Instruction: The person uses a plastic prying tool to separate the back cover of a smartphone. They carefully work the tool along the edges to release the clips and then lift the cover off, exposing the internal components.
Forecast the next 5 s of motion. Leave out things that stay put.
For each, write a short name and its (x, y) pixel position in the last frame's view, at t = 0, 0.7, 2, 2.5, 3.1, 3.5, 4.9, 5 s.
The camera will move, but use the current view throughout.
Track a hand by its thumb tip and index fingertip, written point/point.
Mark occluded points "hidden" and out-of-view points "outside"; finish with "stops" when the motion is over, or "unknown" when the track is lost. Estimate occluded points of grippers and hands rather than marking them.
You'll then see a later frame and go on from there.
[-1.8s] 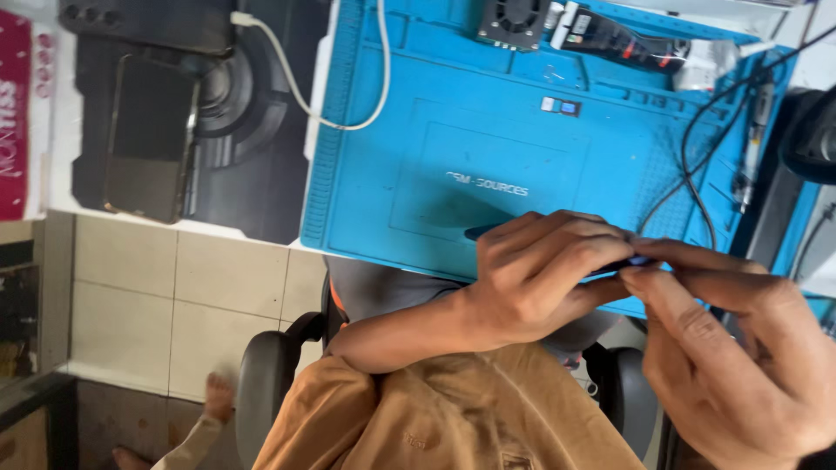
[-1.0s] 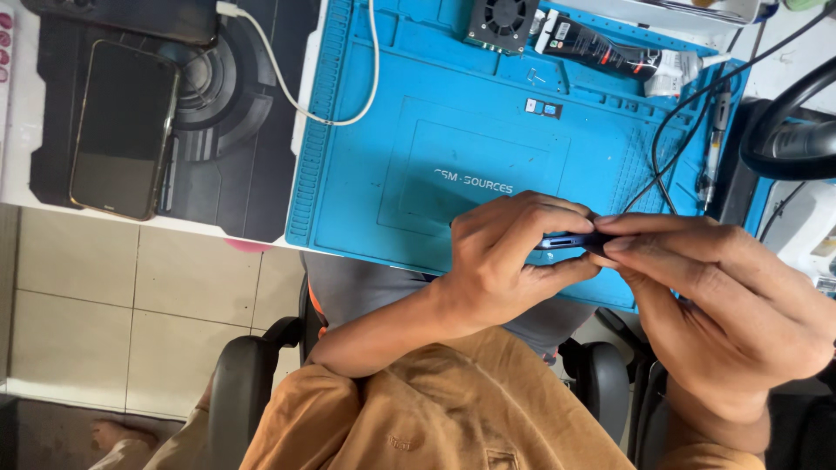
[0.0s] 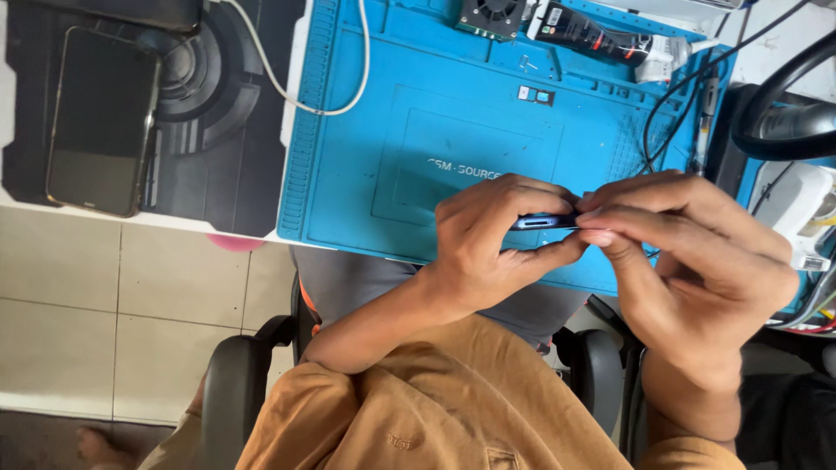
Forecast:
dark blue smartphone: (536, 226) (543, 235) (564, 246) (562, 251) (559, 248) (548, 253) (609, 300) (614, 310)
thin plastic prying pick: (570, 228) (562, 234) hidden hidden hidden hidden (698, 278) (697, 273)
left hand: (592, 231)/(561, 204) (600, 243)/(564, 216) (593, 232)/(575, 222) (586, 232)/(579, 218) (583, 238)/(572, 218) (589, 273)/(591, 266) (612, 284)/(588, 253) (616, 282)/(600, 255)
right hand: (592, 214)/(597, 203) (593, 229)/(592, 210) (593, 237)/(599, 242) (597, 236)/(595, 233) (609, 252)/(604, 227) (633, 214)/(639, 208) (729, 285)/(700, 281) (738, 281)/(695, 283)

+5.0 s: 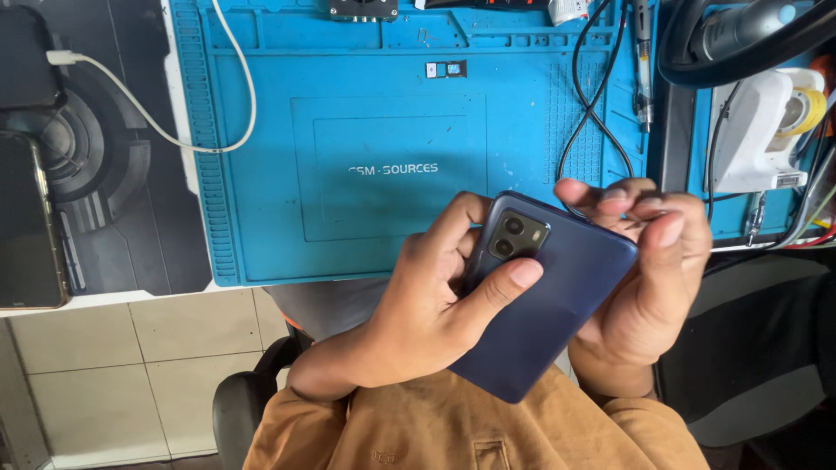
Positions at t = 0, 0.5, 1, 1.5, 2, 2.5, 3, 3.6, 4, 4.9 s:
dark blue smartphone: (538, 295) (520, 285) (439, 180) (483, 214) (466, 215) (466, 211) (465, 206) (481, 194) (503, 190) (501, 186)
thin plastic prying pick: (629, 227) (622, 205) (598, 218) (570, 234) (560, 237) (559, 230) (560, 222) hidden hidden hidden
left hand: (531, 266)/(518, 233) (513, 228)/(510, 207) (410, 220)/(395, 76) (532, 244)/(398, 147) (528, 225)/(484, 189) (530, 220)/(485, 184) (544, 210)/(527, 182) (562, 194)/(566, 162) (561, 205)/(591, 169) (559, 197)/(584, 161)
right hand: (676, 227)/(633, 237) (646, 211)/(610, 219) (547, 186)/(540, 179) (571, 225)/(589, 222) (552, 220)/(577, 226) (547, 218)/(573, 224) (562, 201)/(582, 211) (605, 177)/(605, 190) (633, 185)/(626, 182) (589, 189)/(592, 189)

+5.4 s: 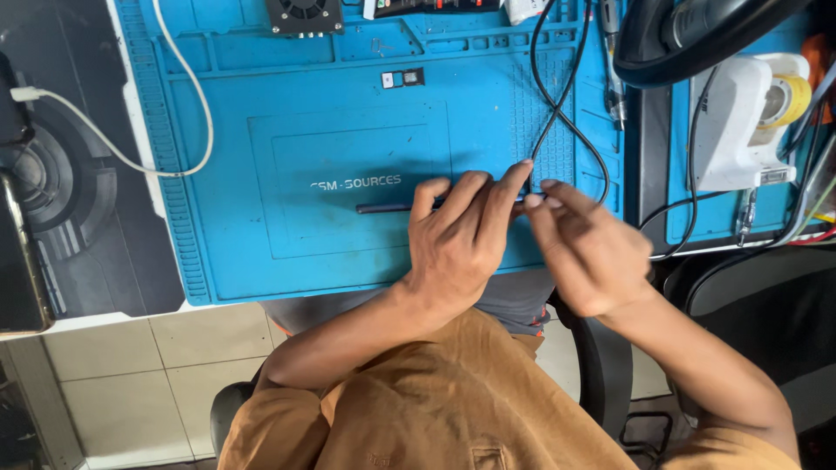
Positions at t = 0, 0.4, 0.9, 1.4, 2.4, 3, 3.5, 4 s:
thin plastic prying pick: hidden hidden (512, 224) (469, 226) (476, 213) (426, 224) (438, 218) (435, 220)
left hand: (518, 195)/(525, 161) (524, 196)/(526, 163) (473, 221)/(450, 209) (450, 219)/(448, 209) (432, 226)/(418, 209) stops
right hand: (543, 206)/(533, 196) (552, 210)/(535, 193) (508, 221)/(527, 234) (467, 234)/(475, 231) (473, 217)/(479, 222) (419, 229)/(430, 231) (442, 216)/(456, 230) (430, 214)/(440, 223)

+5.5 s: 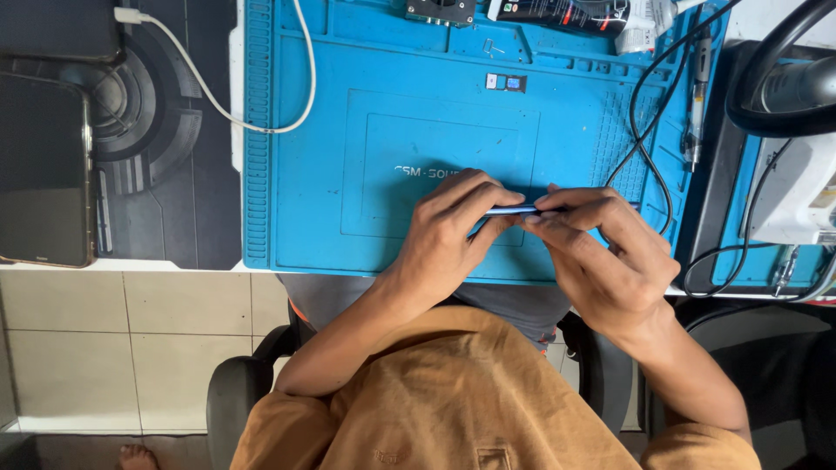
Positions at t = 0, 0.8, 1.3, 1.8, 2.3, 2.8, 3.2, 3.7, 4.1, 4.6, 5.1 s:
dark blue smartphone: (533, 208) (537, 208) (529, 204) (492, 263) (504, 268) (552, 274) (571, 271) (603, 271) (621, 261) (599, 272) (531, 272)
thin plastic prying pick: (529, 217) (502, 216) (495, 218) (533, 259) (537, 264) (568, 274) (585, 269) (634, 285) (657, 275) (650, 292) hidden
left hand: (510, 217)/(513, 200) (504, 223)/(507, 203) (501, 209)/(489, 189) (520, 279)/(526, 222) (520, 279)/(540, 222) (559, 271)/(608, 236) (577, 272)/(636, 234) (575, 267)/(667, 235) (582, 258)/(683, 226) (641, 270)/(594, 222) (616, 270)/(641, 234)
right hand: (529, 221)/(536, 213) (503, 217)/(506, 221) (493, 216)/(504, 222) (527, 250)/(556, 265) (524, 264)/(553, 272) (558, 265)/(589, 285) (575, 261)/(610, 282) (638, 281)/(659, 304) (651, 275)/(669, 290) (644, 285)/(661, 297) (603, 276)/(628, 290)

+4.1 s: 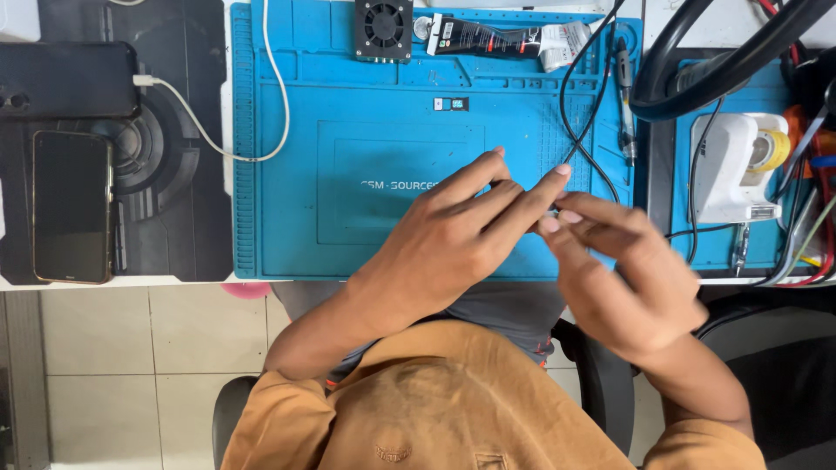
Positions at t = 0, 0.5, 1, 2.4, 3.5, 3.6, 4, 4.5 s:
dark blue smartphone: (529, 213) (516, 227) (443, 222) (484, 215) (477, 219) stops
thin plastic prying pick: (551, 215) (549, 232) hidden (591, 216) (545, 222) (541, 219) (550, 218) (561, 217)
left hand: (505, 220)/(561, 170) (563, 229)/(490, 176) (527, 221)/(501, 166) (532, 226)/(525, 216) (510, 222)/(517, 216) (514, 219)/(514, 217) (511, 221)/(514, 217) (520, 219)/(509, 221)
right hand: (551, 219)/(557, 224) (548, 230)/(553, 231) (516, 228)/(532, 233) (595, 216)/(599, 206) (558, 229)/(553, 221) (546, 227)/(544, 221) (559, 225)/(545, 212) (573, 214)/(575, 212)

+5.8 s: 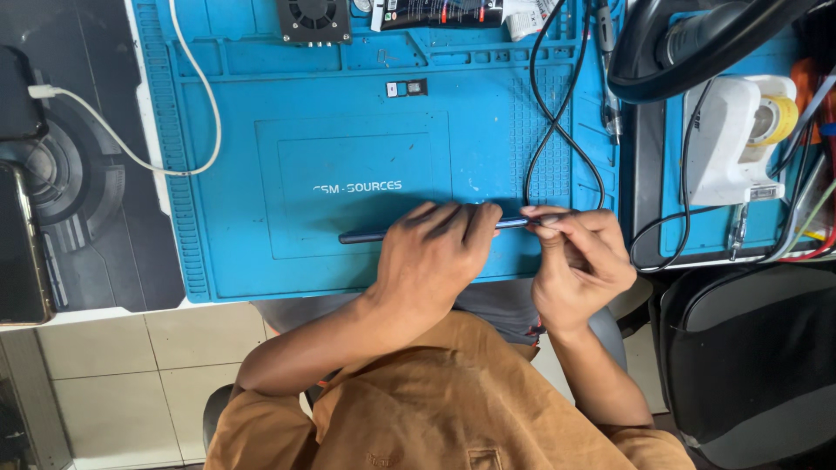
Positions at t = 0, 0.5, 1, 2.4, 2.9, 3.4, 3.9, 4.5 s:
dark blue smartphone: (439, 230) (441, 224) (440, 226) (442, 232) (442, 233) (439, 233) (437, 240) (420, 241)
thin plastic prying pick: (534, 222) (535, 217) (524, 222) (542, 221) (528, 223) (523, 228) (512, 228) (486, 235)
left hand: (490, 228)/(481, 229) (494, 226)/(480, 224) (479, 226)/(482, 220) (491, 228)/(481, 230) (483, 223)/(479, 235) (484, 226)/(480, 233) (490, 249)/(479, 227) (434, 255)/(423, 236)
right hand: (542, 220)/(548, 216) (537, 216)/(544, 210) (547, 227)/(529, 218) (550, 216)/(554, 209) (555, 218)/(545, 217) (524, 227)/(520, 225) (538, 230)/(523, 221) (490, 231)/(480, 232)

